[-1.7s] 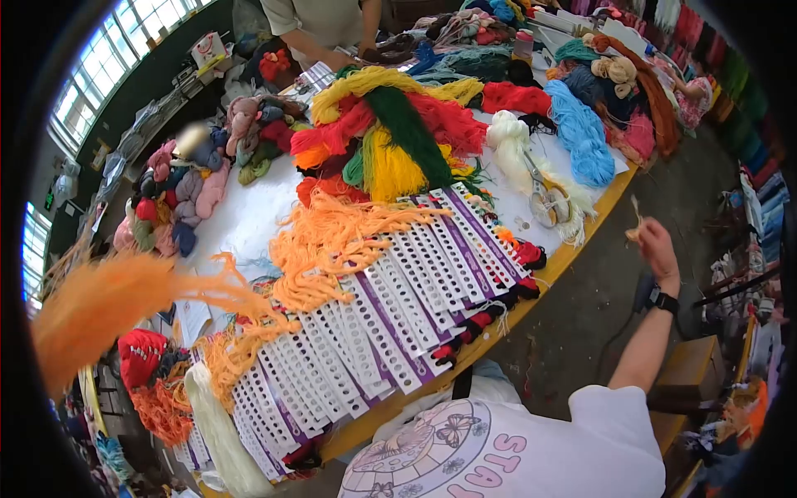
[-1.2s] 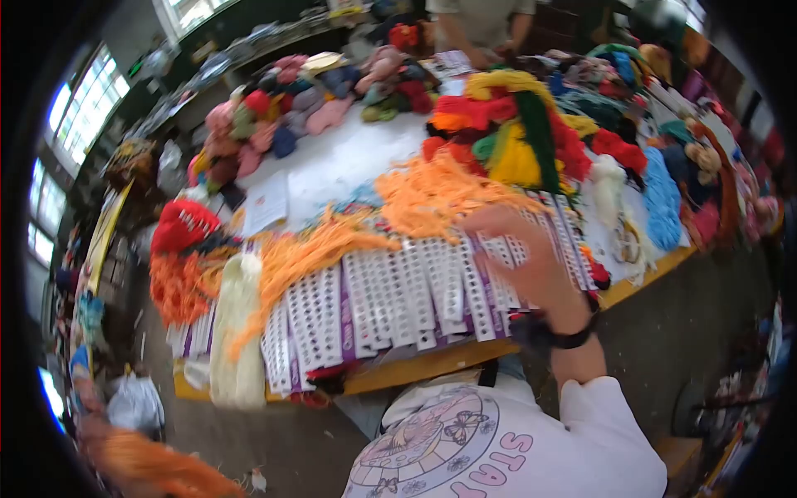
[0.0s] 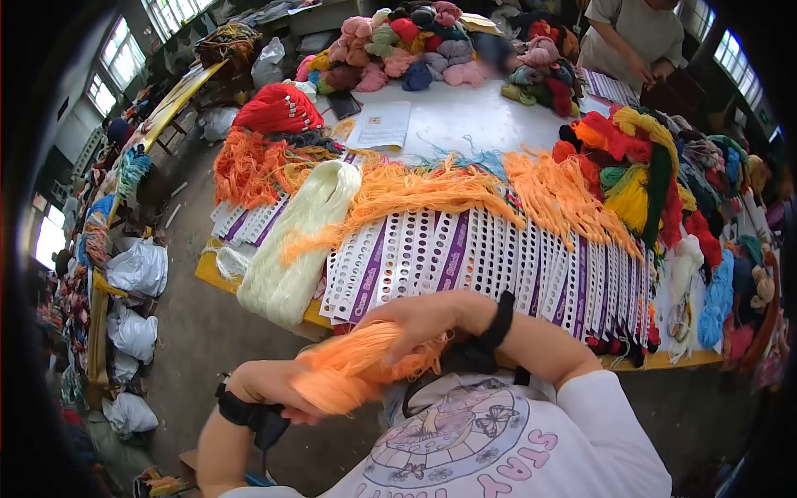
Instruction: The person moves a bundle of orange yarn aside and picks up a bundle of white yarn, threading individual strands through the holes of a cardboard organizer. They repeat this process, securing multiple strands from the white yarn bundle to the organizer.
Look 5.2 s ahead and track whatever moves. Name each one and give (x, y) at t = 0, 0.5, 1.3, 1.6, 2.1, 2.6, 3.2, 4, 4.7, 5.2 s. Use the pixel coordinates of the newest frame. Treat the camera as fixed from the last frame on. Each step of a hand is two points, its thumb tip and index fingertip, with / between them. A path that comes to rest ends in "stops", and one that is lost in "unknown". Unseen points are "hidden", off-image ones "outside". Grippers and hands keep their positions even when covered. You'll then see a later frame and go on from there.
orange yarn bundle: (355, 365) (322, 323) (308, 306) (303, 306) (267, 275) (670, 156) (650, 158) stops
white yarn bundle: (299, 243) (299, 243) (299, 243) (299, 243) (299, 243) (299, 243) (326, 212) (280, 226) (185, 355) (249, 329)
left hand: (326, 403)/(324, 417) (322, 344)/(296, 273) (316, 316)/(305, 308) (253, 320)/(254, 304) (129, 276)/(147, 234) (398, 224)/(399, 192) (326, 158)/(322, 177) (255, 161)/(267, 157) (107, 343)/(101, 321) (217, 336)/(218, 306)
right hand: (388, 357)/(355, 335) (342, 347)/(332, 310) (307, 318)/(300, 289) (315, 289)/(312, 267) (369, 244)/(357, 218) (667, 160)/(682, 138) (656, 149)/(669, 138) (659, 141)/(666, 134) (350, 167)/(354, 159) (252, 327)/(241, 301)

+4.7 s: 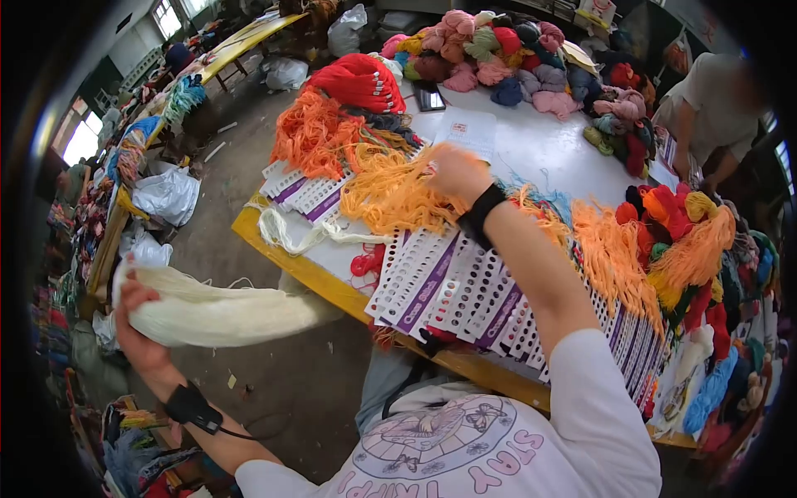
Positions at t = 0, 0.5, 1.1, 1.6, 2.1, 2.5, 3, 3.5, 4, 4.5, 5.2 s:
white yarn bundle: (205, 311) (287, 306) (325, 335) (305, 340) (358, 297) (365, 303) stops
left hand: (127, 296)/(123, 267) (268, 328)/(270, 291) (306, 396)/(343, 315) (340, 353)/(339, 331) (336, 288)/(380, 269) (372, 308)/(401, 285) (365, 295)/(396, 283) (369, 289)/(400, 280) (369, 290)/(399, 277) (371, 291)/(393, 278) (372, 292)/(388, 282)
right hand: (435, 172)/(440, 164) (306, 323)/(296, 289) (329, 378)/(343, 353) (424, 278)/(436, 244) (416, 283)/(417, 274) (408, 307)/(405, 311) (409, 305)/(406, 302) (412, 298)/(408, 296) stops

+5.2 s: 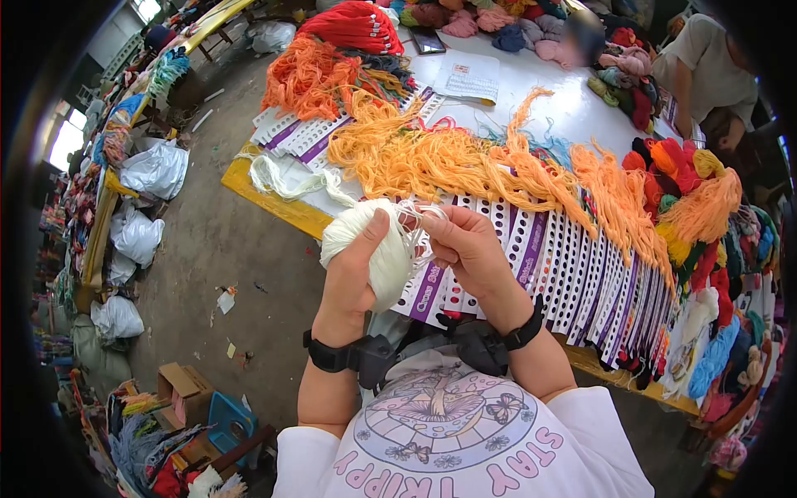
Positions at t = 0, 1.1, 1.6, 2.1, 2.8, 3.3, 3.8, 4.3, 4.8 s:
left hand: (380, 213)/(397, 204) (392, 207)/(400, 200) (385, 208)/(399, 200) (387, 210)/(411, 203) (401, 223)/(406, 205) (403, 225)/(402, 207) (385, 210)/(402, 206) (385, 210)/(401, 205) (393, 221)/(397, 205)
right hand: (429, 216)/(419, 219) (419, 228)/(412, 225) (417, 225)/(409, 217) (410, 229)/(405, 225) (418, 225)/(413, 228) (424, 224)/(423, 229) (431, 219)/(415, 216) (415, 232)/(409, 226) (419, 227)/(412, 223)

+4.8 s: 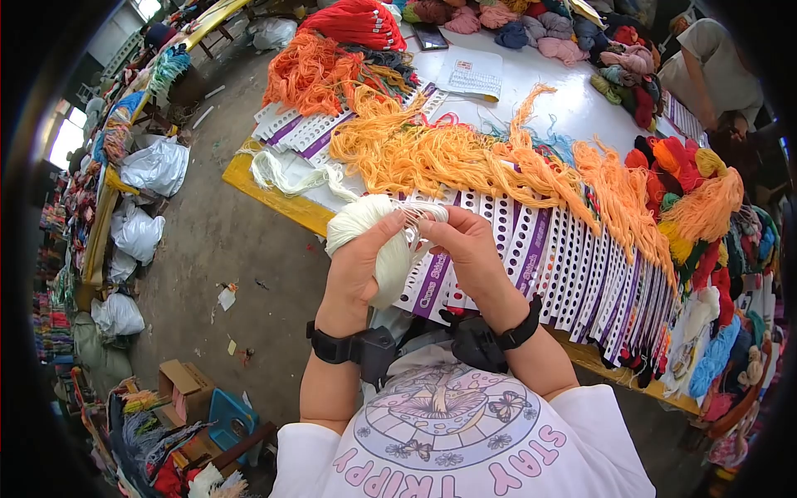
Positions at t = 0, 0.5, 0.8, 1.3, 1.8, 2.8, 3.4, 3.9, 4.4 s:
white yarn bundle: (370, 239) (373, 236) (383, 237) (311, 265) (274, 281) (334, 196) (333, 196) (330, 203) hidden
folded paper sheet: (471, 73) (471, 73) (471, 73) (471, 73) (471, 73) (548, 50) (516, 118) (517, 105) (508, 100)
thin bunch of white yarn strands: hidden (426, 214) (449, 204) (515, 218) (692, 225) hidden (622, 133) (622, 133) hidden
left hand: (397, 216)/(401, 200) (401, 215)/(402, 204) (397, 214)/(404, 206) (222, 245)/(238, 218) (177, 280)/(184, 257) (359, 170)/(370, 178) (357, 174)/(365, 182) (352, 178)/(359, 183) unknown
right hand: (424, 222)/(416, 218) (416, 227)/(416, 233) (438, 214)/(425, 218) (575, 208)/(565, 198) (775, 216)/(777, 219) (566, 20)/(566, 25) (518, 75)/(518, 76) (539, 67)/(541, 71) unknown

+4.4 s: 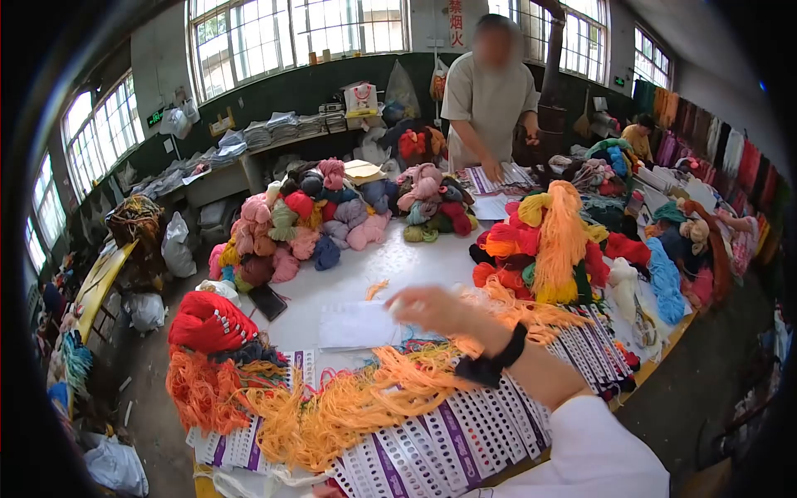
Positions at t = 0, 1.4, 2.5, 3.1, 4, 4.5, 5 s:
white yarn bundle: hidden (326, 493) hidden outside outside stops
thin bunch of white yarn strands: hidden (419, 369) (708, 318) (382, 365) (370, 394) (368, 399) (374, 390)

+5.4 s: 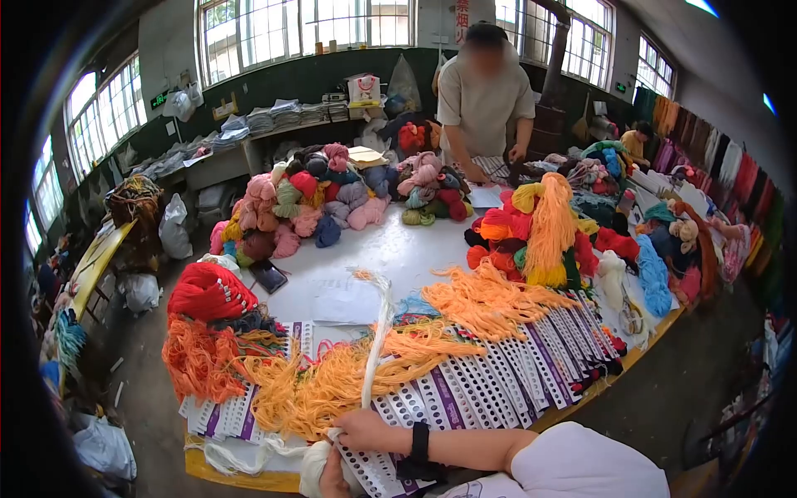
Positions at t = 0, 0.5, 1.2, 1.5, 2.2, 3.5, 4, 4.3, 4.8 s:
white yarn bundle: (315, 468) (316, 473) (306, 478) (316, 468) (244, 497) (301, 473) (306, 497) (338, 483) (344, 473)
thin bunch of white yarn strands: (377, 342) (367, 366) (363, 370) (366, 364) (279, 460) (261, 466) stops
left hand: (334, 441)/(339, 433) (335, 446)/(339, 449) (309, 450)/(316, 448) (339, 453)/(339, 454) (212, 477)/(214, 465) (315, 453)/(310, 448) (282, 480)/(303, 458) (342, 463)/(351, 440) (344, 444)/(356, 433)
right hand: (342, 435)/(344, 431) (340, 430)/(345, 428) (340, 426)/(340, 423) (340, 438)/(327, 435) (342, 424)/(333, 419) (335, 440)/(332, 430) (329, 465)/(323, 460) (360, 458)/(358, 458) (371, 432)/(368, 437)

